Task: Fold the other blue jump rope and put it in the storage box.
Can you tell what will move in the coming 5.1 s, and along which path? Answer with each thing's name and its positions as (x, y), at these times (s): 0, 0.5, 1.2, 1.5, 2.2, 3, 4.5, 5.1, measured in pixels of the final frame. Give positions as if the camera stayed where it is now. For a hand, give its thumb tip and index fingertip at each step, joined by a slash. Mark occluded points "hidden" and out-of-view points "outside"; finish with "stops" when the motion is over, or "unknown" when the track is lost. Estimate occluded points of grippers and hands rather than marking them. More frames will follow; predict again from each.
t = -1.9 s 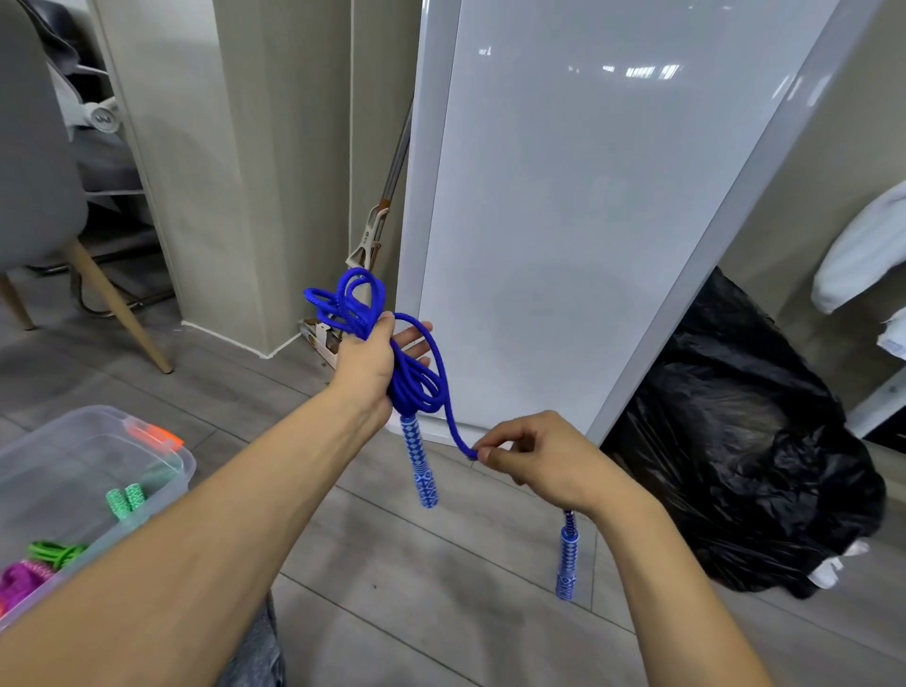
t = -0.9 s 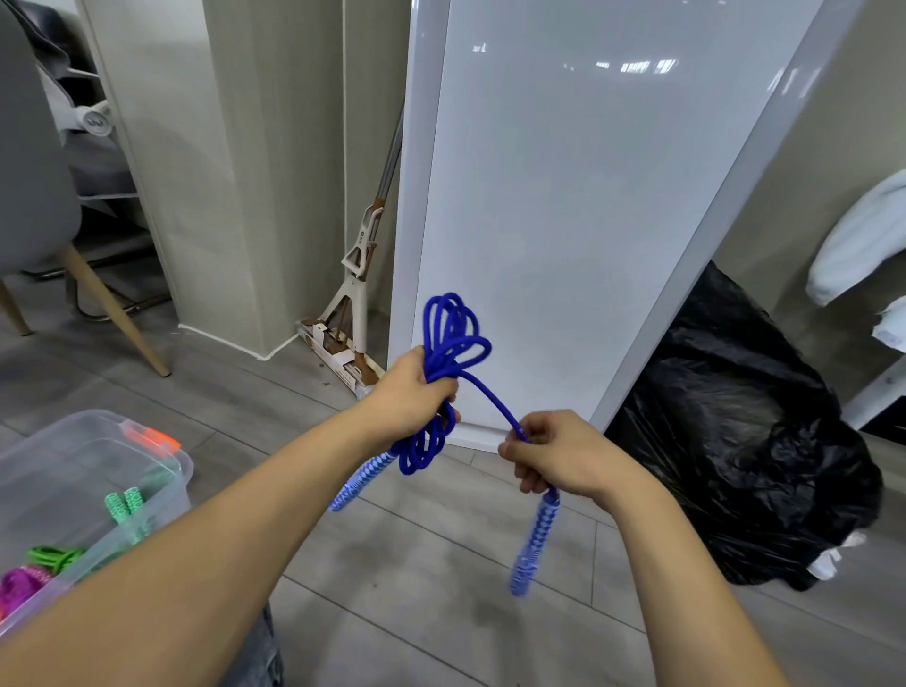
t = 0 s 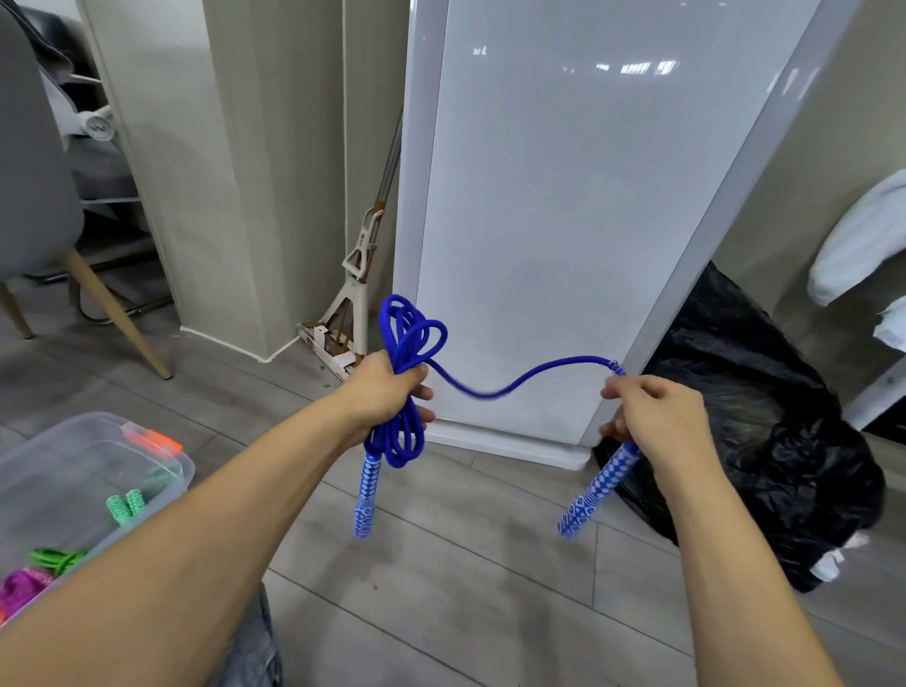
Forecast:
blue jump rope with patterned handles: (402, 375) (456, 402) (405, 376) (409, 383) (534, 448) (491, 389) (455, 380) (457, 366)
left hand: (426, 370)/(423, 371) (489, 398)/(486, 415) (427, 359)/(428, 361) (431, 368)/(434, 368) (499, 464)/(520, 457) (478, 422)/(475, 403) (457, 395)/(441, 373) (465, 343)/(471, 357)
right hand: (598, 386)/(592, 395) (489, 414)/(480, 409) (510, 449)/(502, 462) (548, 403)/(537, 422) (528, 423)/(528, 419) (481, 380)/(493, 429) (483, 425)/(471, 446) (511, 389)/(484, 424)

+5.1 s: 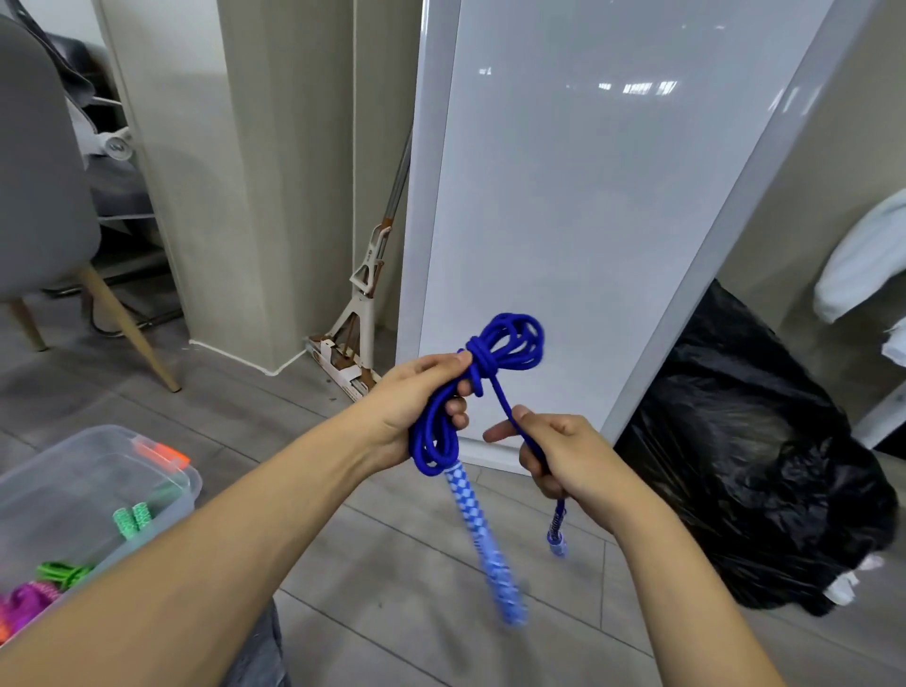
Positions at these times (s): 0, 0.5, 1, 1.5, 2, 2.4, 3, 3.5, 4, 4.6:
blue jump rope with patterned handles: (464, 382) (479, 478) (467, 367) (500, 391) (520, 403) (496, 375) (458, 370) (428, 374) (224, 378) (84, 440)
left hand: (472, 360)/(477, 374) (476, 483)/(488, 459) (469, 348)/(477, 344) (504, 373)/(510, 359) (519, 383)/(515, 368) (499, 377)/(493, 343) (469, 359)/(447, 323) (416, 315)/(417, 327) (222, 346)/(208, 345) (73, 413)/(80, 407)
right hand: (517, 406)/(491, 440) (532, 415)/(526, 437) (538, 430)/(525, 446) (648, 328)/(629, 355) (643, 354)/(614, 372) (574, 367)/(559, 402) (464, 397)/(476, 405) (427, 450)/(438, 462) (330, 473)/(342, 470) (215, 441)/(215, 423)

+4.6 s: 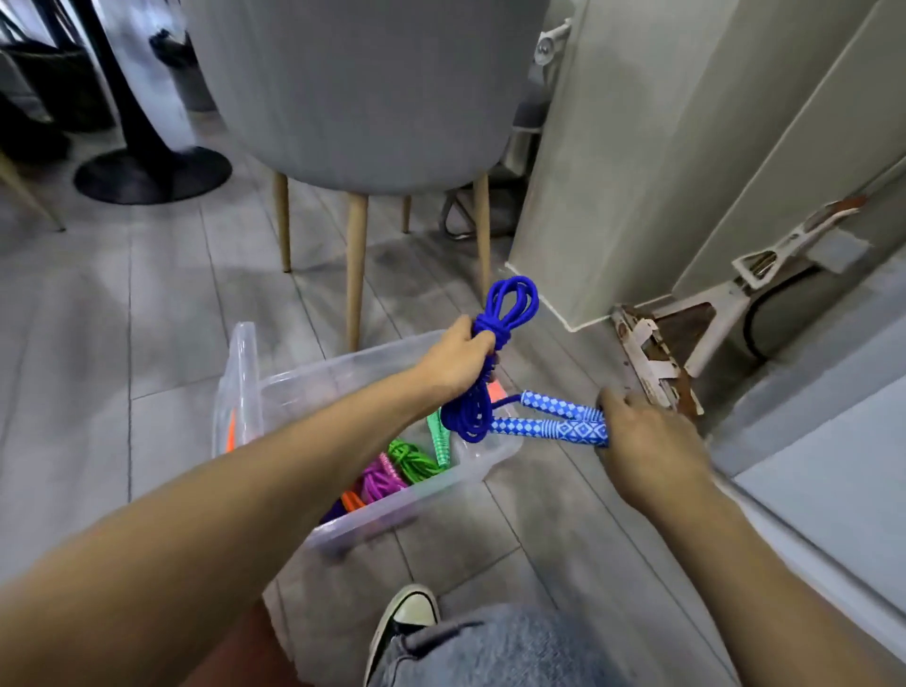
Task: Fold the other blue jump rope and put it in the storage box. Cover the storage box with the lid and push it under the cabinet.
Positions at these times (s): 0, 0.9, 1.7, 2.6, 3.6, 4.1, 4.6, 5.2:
blue jump rope with patterned handles: (484, 375) (427, 425) outside stops
clear plastic storage box: (379, 446) (379, 446) (380, 427) (378, 433) (449, 440) (656, 535) outside outside
clear box lid with orange handle: (236, 399) (236, 399) (226, 428) (369, 406) (447, 418) (635, 496) (853, 667) outside
left hand: (484, 345)/(490, 341) (401, 442)/(424, 422) (269, 429)/(248, 399) (352, 519)/(386, 467) (376, 473)/(361, 436) (560, 506)/(551, 459) (713, 607)/(729, 564) (745, 591)/(717, 597)
right hand: (592, 436)/(596, 414) (439, 451)/(448, 419) (456, 455)/(461, 448) (484, 438)/(499, 410) (551, 476)/(547, 444) (788, 661)/(765, 610) outside outside

